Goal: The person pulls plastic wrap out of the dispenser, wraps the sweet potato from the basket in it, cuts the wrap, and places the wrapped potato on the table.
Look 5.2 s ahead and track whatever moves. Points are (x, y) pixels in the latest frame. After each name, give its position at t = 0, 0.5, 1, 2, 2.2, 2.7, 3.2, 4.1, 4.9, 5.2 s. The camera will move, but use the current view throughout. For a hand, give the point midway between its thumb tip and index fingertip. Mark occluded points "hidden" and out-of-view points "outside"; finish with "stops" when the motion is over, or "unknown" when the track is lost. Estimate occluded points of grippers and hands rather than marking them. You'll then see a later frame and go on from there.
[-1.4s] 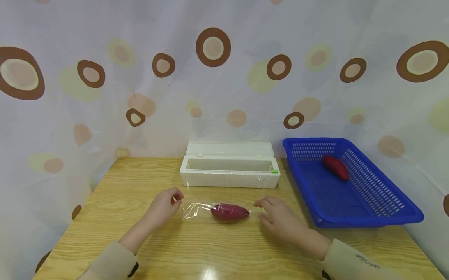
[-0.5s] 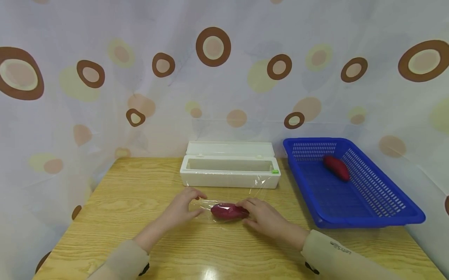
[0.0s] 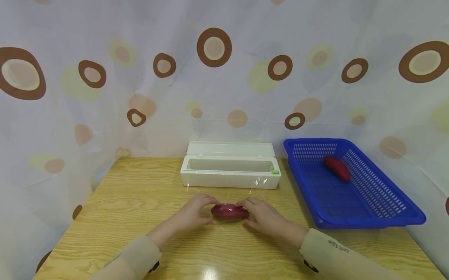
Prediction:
purple sweet potato: (229, 212) (229, 211) (229, 209) (229, 201) (229, 200) (229, 198) (228, 196) (232, 195) stops
clear plastic wrap sheet: (227, 201) (228, 200) (228, 197) (229, 194) (229, 193) (229, 192) (228, 191) (231, 191) stops
left hand: (223, 210) (224, 209) (226, 207) (225, 197) (225, 194) (226, 195) (226, 193) (238, 189) stops
right hand: (243, 211) (243, 210) (241, 207) (240, 200) (239, 198) (239, 195) (241, 195) (241, 193) (252, 189) (265, 176)

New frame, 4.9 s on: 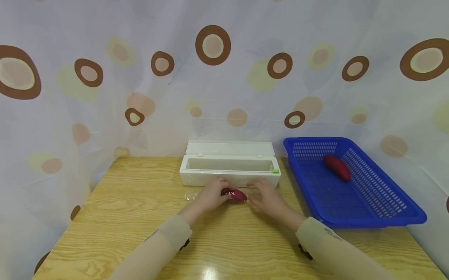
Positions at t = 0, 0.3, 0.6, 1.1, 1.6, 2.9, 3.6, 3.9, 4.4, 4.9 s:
clear plastic wrap sheet: (233, 191) (233, 191) (236, 192) (235, 191) (235, 191) (251, 190) stops
left hand: (238, 191) (237, 191) (237, 191) (237, 191) (237, 191) (240, 186) (262, 166) (269, 164) (275, 168) (278, 169)
right hand: (252, 189) (265, 176) (275, 171) (280, 170) stops

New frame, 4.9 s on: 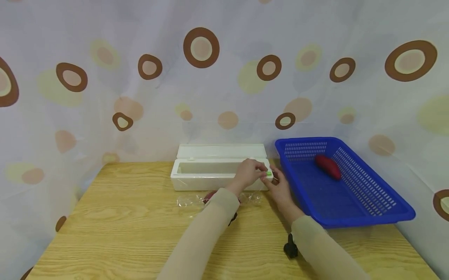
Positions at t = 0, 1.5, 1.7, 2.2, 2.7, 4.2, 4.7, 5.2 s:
green slide cutter tab: (269, 173) (267, 173) (267, 174) (265, 173) (258, 174) (252, 175) (251, 174) (231, 174)
left hand: (270, 171) (268, 172) (268, 172) (266, 172) (260, 172) (257, 172) (255, 172) (235, 172)

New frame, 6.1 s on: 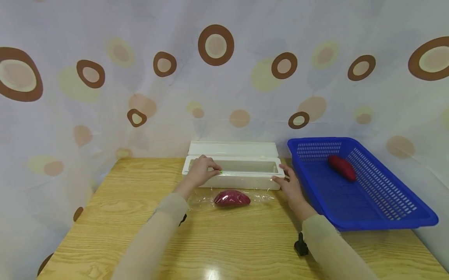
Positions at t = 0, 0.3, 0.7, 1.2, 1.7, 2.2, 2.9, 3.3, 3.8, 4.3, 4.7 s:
green slide cutter tab: (220, 171) (214, 171) (206, 172) (206, 171) (205, 172) (197, 173) (187, 173) stops
left hand: (226, 171) (221, 170) (213, 171) (212, 171) (212, 171) (204, 171) (193, 170) (192, 169) (189, 174) (199, 174) (205, 175)

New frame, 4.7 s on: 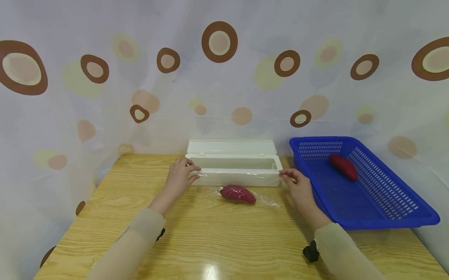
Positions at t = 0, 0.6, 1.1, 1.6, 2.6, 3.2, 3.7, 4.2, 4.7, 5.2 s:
clear plastic wrap sheet: (238, 185) (238, 186) (238, 189) (237, 195) (237, 200) (236, 195) (236, 190) (235, 189) (235, 191) (236, 200)
left hand: (206, 172) (204, 173) (201, 179) (198, 192) (201, 201) (196, 195) (213, 185) (229, 185) (229, 190) (229, 201)
right hand: (285, 172) (285, 173) (286, 179) (284, 192) (281, 204) (283, 201) (264, 188) (248, 186) (247, 191) (248, 199)

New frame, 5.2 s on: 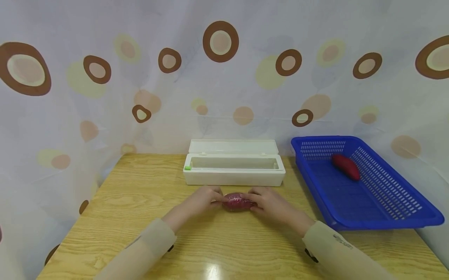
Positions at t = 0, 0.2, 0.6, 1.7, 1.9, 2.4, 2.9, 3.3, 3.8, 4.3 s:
left hand: (230, 200) (229, 202) (225, 201) (214, 194) (219, 191) (235, 188) (240, 189) (238, 195) (239, 198) (239, 199)

